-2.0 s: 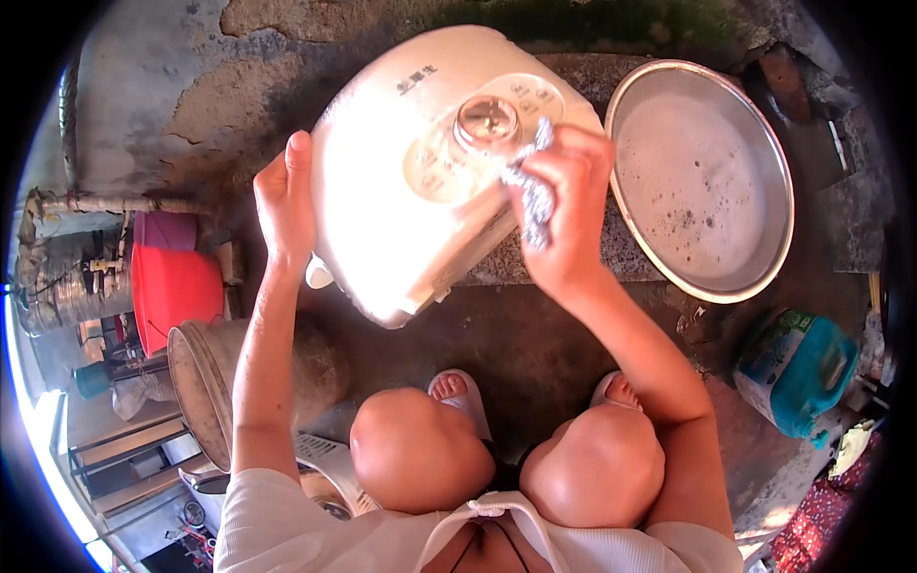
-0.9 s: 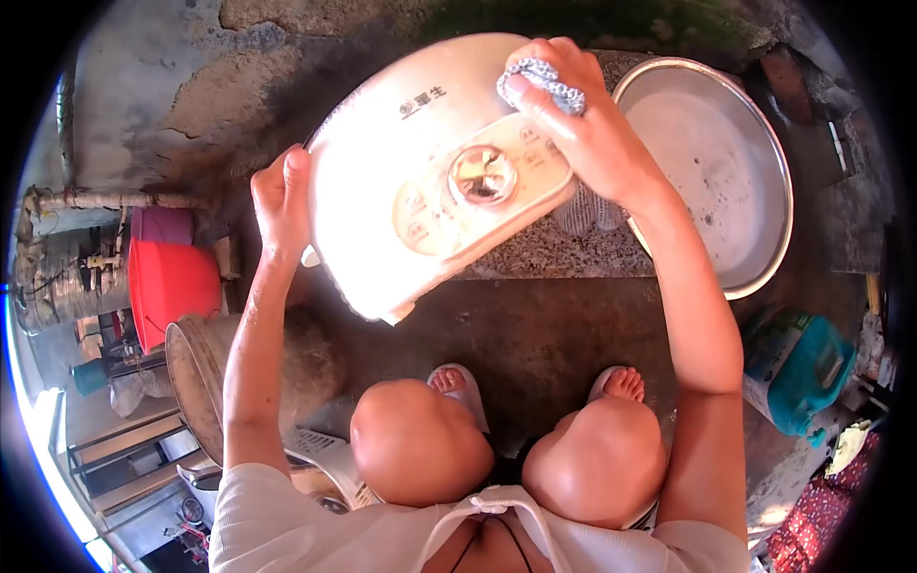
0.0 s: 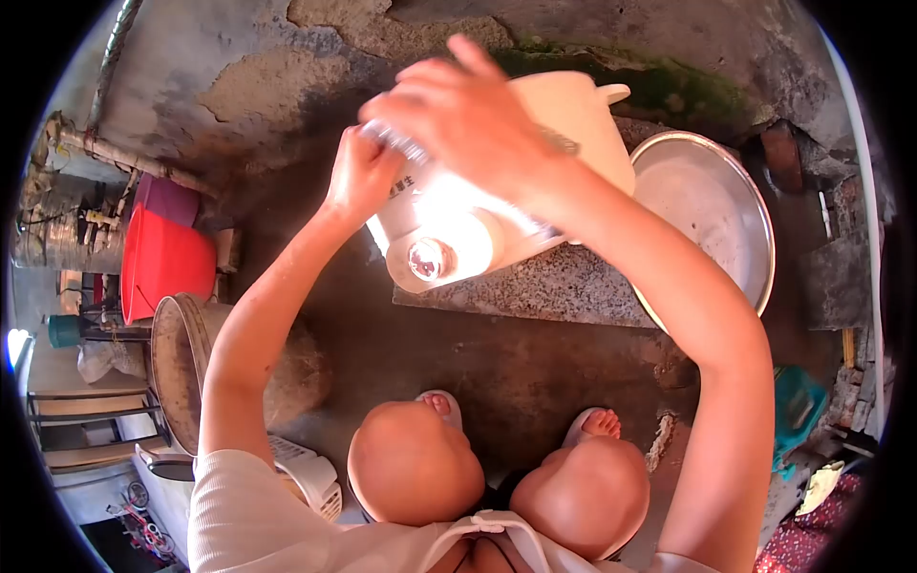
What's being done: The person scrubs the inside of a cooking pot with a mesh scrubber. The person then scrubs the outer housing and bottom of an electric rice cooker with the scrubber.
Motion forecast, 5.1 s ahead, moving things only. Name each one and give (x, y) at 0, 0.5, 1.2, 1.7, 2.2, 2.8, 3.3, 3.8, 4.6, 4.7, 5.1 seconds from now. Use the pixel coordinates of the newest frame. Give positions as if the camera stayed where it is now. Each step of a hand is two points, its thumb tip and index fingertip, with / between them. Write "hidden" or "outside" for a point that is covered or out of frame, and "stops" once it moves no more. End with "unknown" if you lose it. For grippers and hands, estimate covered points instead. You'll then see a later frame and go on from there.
cream electric rice cooker: (494, 183) (482, 179) (462, 150) (460, 143) (444, 152) (465, 150) (457, 142) (453, 152) (459, 211) (480, 207) (507, 194)
silver mesh scrubber cloth: (408, 146) (553, 70) (548, 96) (482, 194) (514, 119) (596, 116) (483, 148) (525, 104) (569, 176) (587, 165) (585, 193)
left hand: (408, 134)/(405, 149) (388, 130)/(387, 156) (390, 88)/(393, 118) (384, 77)/(385, 110) (361, 92)/(364, 135) (373, 89)/(376, 129) (373, 82)/(374, 123) (349, 120)/(364, 145) (409, 130)/(394, 160) (421, 127)/(408, 159) (442, 128)/(436, 151)
right hand: (418, 107)/(393, 91) (513, 87)/(508, 56) (524, 105)/(523, 66) (479, 179)/(458, 133) (503, 131)/(495, 106) (568, 107)/(574, 93) (435, 213)/(446, 138) (478, 154)/(488, 93) (552, 191)/(568, 140) (565, 182)/(584, 127) (552, 236)/(547, 176)

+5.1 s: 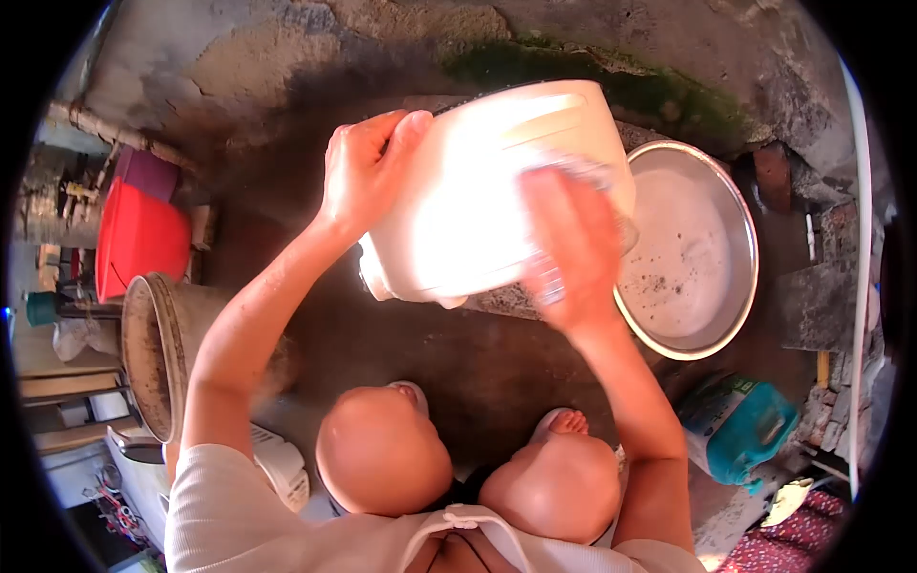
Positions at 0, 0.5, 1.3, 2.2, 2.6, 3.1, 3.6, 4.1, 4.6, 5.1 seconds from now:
cream electric rice cooker: (490, 193) (468, 225) (463, 230) (479, 215) (485, 206) (487, 207) (454, 266) (513, 183) (504, 173) (479, 174)
silver mesh scrubber cloth: (573, 201) (520, 159) (550, 138) (583, 180) (545, 114) (560, 118) (534, 175) (546, 143) (536, 111) (544, 129)
left hand: (427, 118)/(418, 142) (433, 143)/(427, 157) (436, 152)/(423, 171) (423, 145)/(415, 161) (422, 130)/(417, 148) (375, 145)/(371, 171) (471, 184)/(470, 183) (449, 97)/(462, 115) (410, 39)/(439, 80) (378, 101)/(401, 124)
right hand: (534, 243)/(534, 179) (441, 168)/(462, 157) (499, 136)/(521, 132) (545, 200)/(589, 138) (522, 163)/(487, 113) (536, 123)/(549, 87) (474, 210)/(512, 143) (452, 204)/(473, 126) (434, 147)/(464, 74) (472, 206)/(507, 128)

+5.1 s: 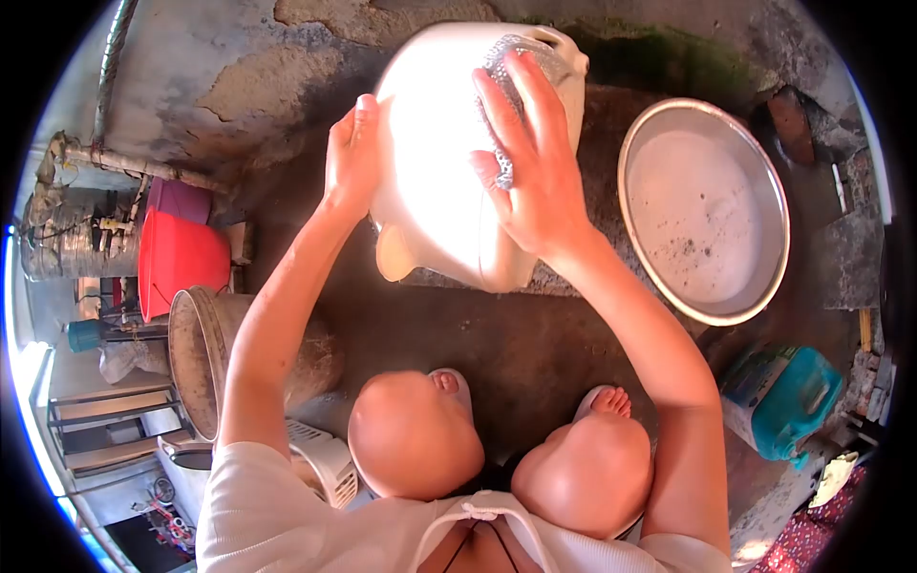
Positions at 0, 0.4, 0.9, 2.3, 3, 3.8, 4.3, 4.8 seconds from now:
cream electric rice cooker: (476, 150) (450, 181) (473, 164) (475, 167) (469, 173) (480, 171) (469, 176) (455, 179)
silver mesh scrubber cloth: (512, 93) (484, 284) (477, 123) (505, 252) (494, 201) (496, 249) (502, 245) (538, 249)
left hand: (368, 100)/(397, 117) (303, 167)/(333, 169) (334, 154)/(369, 154) (338, 167)/(374, 166) (333, 191)/(365, 182) (340, 180)/(373, 170) (333, 189)/(363, 180) (327, 182)/(357, 173)
right hand: (462, 176)/(474, 98) (489, 320)/(477, 281) (438, 177)/(440, 107) (457, 327)/(451, 278) (463, 244)/(458, 198) (452, 322)/(451, 273) (475, 290)/(451, 275) (497, 290)/(464, 280)

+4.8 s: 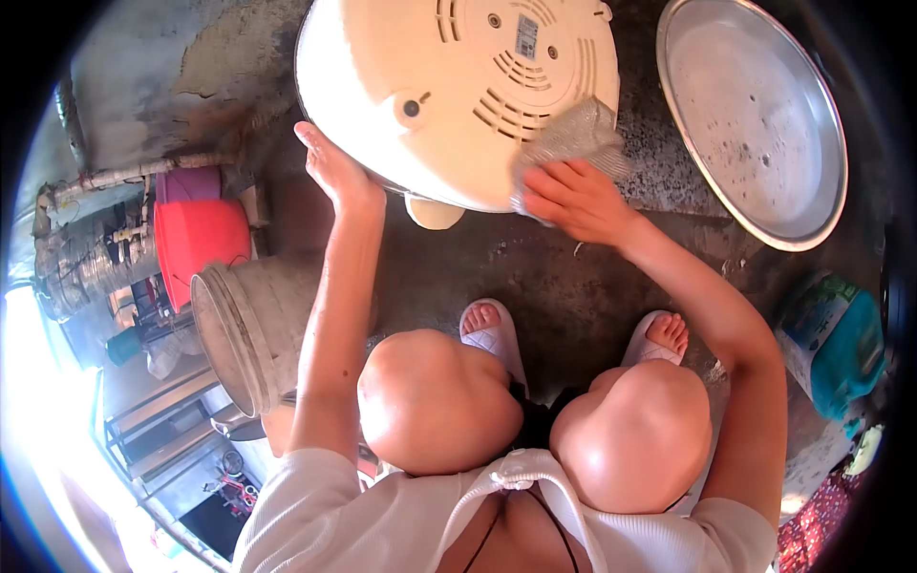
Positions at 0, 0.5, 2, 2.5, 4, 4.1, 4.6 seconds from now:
cream electric rice cooker: (456, 83) (458, 64) (491, 86) (481, 85) (483, 53) (477, 53) (456, 58)
silver mesh scrubber cloth: (573, 155) (471, 133) (417, 123) outside (446, 18) outside outside
left hand: (298, 121)/(336, 102) (288, 85)/(333, 76) (308, 84)/(357, 82) (314, 116)/(362, 114) (297, 9)/(345, 31) (294, 13)/(342, 33) (276, 36)/(324, 46)
right hand: (528, 210)/(484, 202) (482, 196)/(417, 189) (331, 72)/(322, 55) outside outside outside outside

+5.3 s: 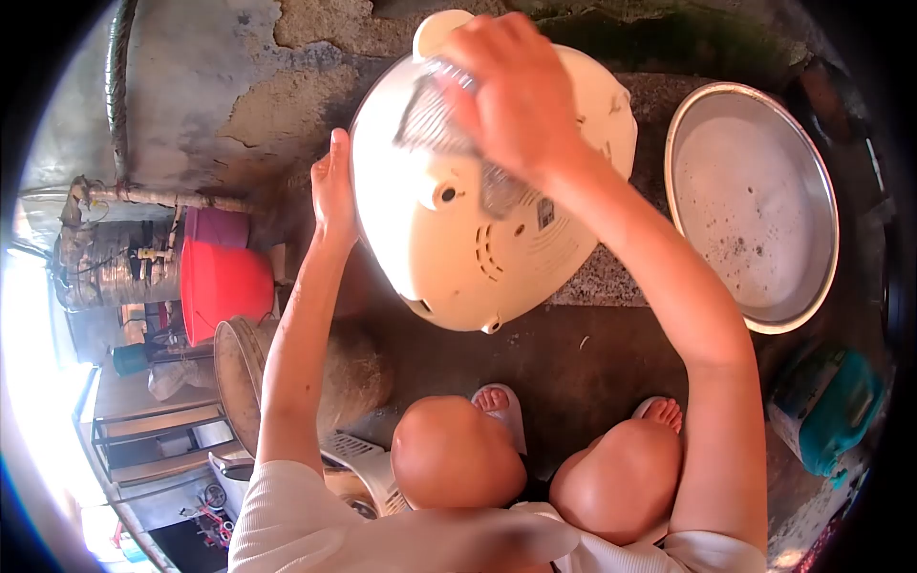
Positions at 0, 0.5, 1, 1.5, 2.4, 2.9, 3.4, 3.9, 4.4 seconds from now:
cream electric rice cooker: (487, 175) (474, 177) (479, 173) (468, 178) (504, 185) (501, 192) (508, 194) (525, 209) (517, 200)
silver mesh scrubber cloth: (451, 129) (443, 190) (475, 193) (617, 254) (484, 192) (480, 191) (565, 182) (494, 249) (572, 128)
left hand: (336, 138)/(372, 152) (326, 147)/(365, 159) (331, 144)/(371, 157) (325, 182)/(360, 180) (364, 172)/(406, 173) (365, 186)/(407, 187) (365, 216)/(400, 208) (377, 237)/(416, 228) (371, 240)/(408, 236)
right hand: (458, 78)/(463, 53) (437, 181)/(409, 126) (464, 177)/(430, 161) (607, 227)/(595, 202) (426, 147)/(430, 132) (417, 170)/(429, 156) (545, 154)/(551, 127) (484, 188)/(488, 125) (558, 71)/(559, 43)

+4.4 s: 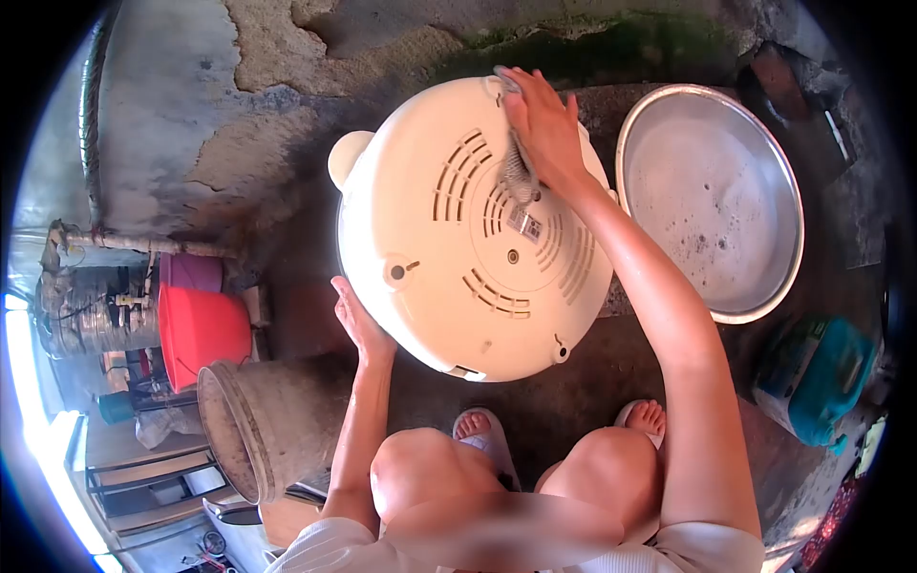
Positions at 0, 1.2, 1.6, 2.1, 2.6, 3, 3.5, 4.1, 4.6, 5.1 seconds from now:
cream electric rice cooker: (473, 229) (449, 232) (447, 234) (451, 221) (444, 224) (441, 223) (448, 249) (444, 225) stops
silver mesh scrubber cloth: (517, 155) (456, 201) (489, 194) (520, 171) (530, 156) (521, 154) (669, 155) (743, 188) (745, 202) (747, 205)
left hand: (336, 281)/(372, 274) (302, 234)/(332, 226) (307, 239)/(335, 234) (320, 243)/(323, 242) (307, 271)/(329, 251) (318, 287)/(326, 263) (329, 163)/(354, 184) (300, 183)/(331, 188) (299, 194)/(329, 199) (299, 194)/(327, 201)
right hand: (499, 101)/(500, 73) (435, 92)/(434, 99) (408, 109)/(425, 109) (463, 58)/(473, 67) (528, 72)/(520, 57) (512, 64)/(503, 51) (653, 93)/(662, 88) (741, 175)/(738, 181) (749, 159)/(732, 153) (746, 138)/(743, 155)

